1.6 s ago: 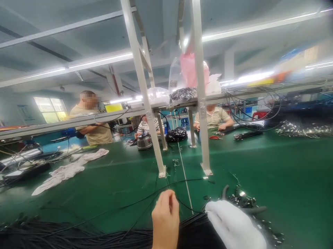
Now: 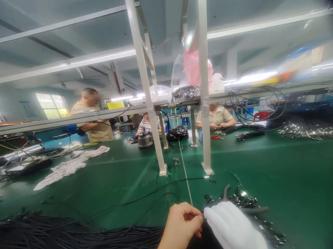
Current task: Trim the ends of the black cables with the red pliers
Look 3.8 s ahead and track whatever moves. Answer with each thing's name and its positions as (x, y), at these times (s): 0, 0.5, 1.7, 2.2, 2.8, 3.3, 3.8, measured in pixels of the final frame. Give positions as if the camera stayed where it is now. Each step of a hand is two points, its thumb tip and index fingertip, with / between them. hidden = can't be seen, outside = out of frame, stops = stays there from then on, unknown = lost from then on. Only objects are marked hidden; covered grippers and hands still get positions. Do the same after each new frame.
left hand: (201, 219)/(204, 223) (203, 219)/(206, 223) (198, 220)/(204, 221) (198, 223)/(203, 226) (199, 224)/(206, 229) (191, 225)/(202, 222) (185, 200)/(190, 212)
right hand: (216, 217)/(207, 212) (217, 216)/(208, 213) (207, 221)/(205, 208) (207, 226)/(204, 206) (209, 216)/(204, 215) (217, 220)/(207, 213) (214, 213)/(206, 212)

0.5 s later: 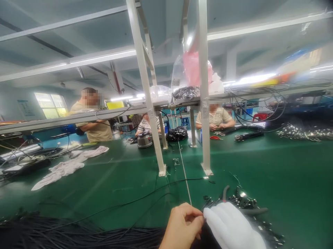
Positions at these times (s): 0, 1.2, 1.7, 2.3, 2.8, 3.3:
bunch of black cables: (204, 228) (205, 230) (204, 230) (203, 230) (208, 234) (199, 229)
left hand: (203, 220)/(206, 224) (198, 221)/(204, 222) (198, 224)/(202, 227) (199, 225)/(206, 230) (191, 226)/(201, 223) (185, 201)/(189, 212)
right hand: (216, 217)/(208, 214) (207, 222)/(205, 209) (206, 227)/(204, 207) (209, 216)/(204, 216) (217, 220)/(207, 213) (214, 214)/(206, 213)

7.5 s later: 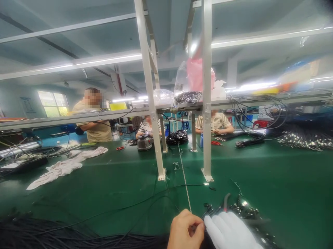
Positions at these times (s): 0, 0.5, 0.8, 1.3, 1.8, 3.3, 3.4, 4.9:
left hand: (197, 225)/(206, 230) (201, 227)/(208, 233) (199, 227)/(208, 232) (199, 226)/(208, 231) (199, 224)/(208, 229) (204, 222)/(205, 230) (204, 222)/(205, 230) unknown

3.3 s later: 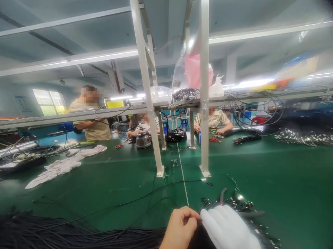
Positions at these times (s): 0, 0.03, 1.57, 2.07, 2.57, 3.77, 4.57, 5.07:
bunch of black cables: (201, 231) (201, 231) hidden hidden (202, 229) (203, 230) (199, 232) (206, 238)

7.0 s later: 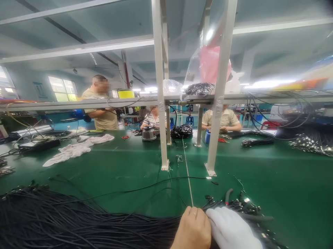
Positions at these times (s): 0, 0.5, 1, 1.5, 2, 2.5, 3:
bunch of black cables: (212, 239) (206, 227) (207, 227) (208, 231) (211, 235) (206, 227) (211, 228)
left hand: (198, 219)/(205, 223) (196, 207)/(204, 212) (197, 208)/(206, 214) (193, 214)/(201, 222) (196, 214)/(205, 222) (198, 209)/(206, 212) (201, 212)/(207, 212)
right hand: (217, 216)/(211, 220) (212, 212)/(208, 212) (215, 211)/(210, 207) (221, 219)/(211, 218) (214, 213)/(208, 216) (214, 213)/(209, 209) (209, 210)/(216, 225)

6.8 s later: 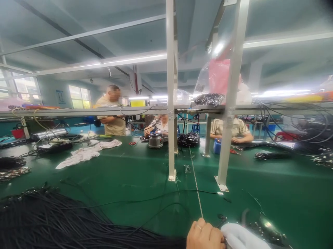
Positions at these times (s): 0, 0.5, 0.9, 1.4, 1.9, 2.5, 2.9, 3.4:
red-handled pliers: (252, 230) (252, 230) (252, 230) (252, 230) (252, 230) (252, 230) (258, 213) (244, 208)
bunch of black cables: hidden (225, 242) (225, 243) (228, 244) (233, 246) outside stops

